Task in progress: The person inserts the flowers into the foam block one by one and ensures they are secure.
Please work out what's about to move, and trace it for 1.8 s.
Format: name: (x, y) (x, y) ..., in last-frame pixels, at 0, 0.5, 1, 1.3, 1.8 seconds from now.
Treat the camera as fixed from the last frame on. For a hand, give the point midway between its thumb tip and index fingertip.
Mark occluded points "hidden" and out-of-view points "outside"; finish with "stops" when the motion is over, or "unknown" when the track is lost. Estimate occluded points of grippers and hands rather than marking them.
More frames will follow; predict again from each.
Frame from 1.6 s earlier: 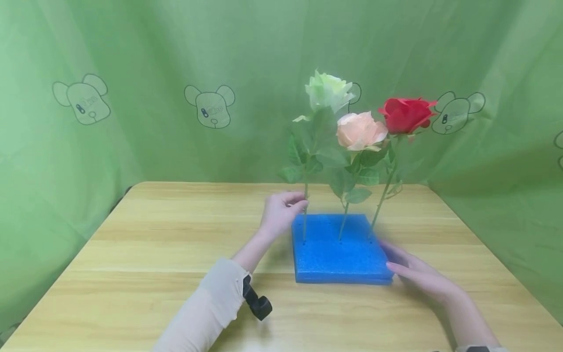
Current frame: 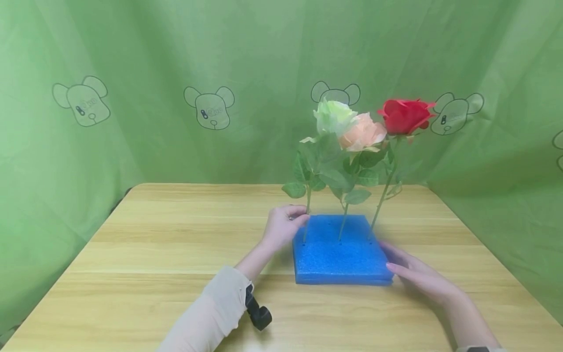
left hand: (323, 213) (323, 213) (322, 213) (322, 215) (312, 220)

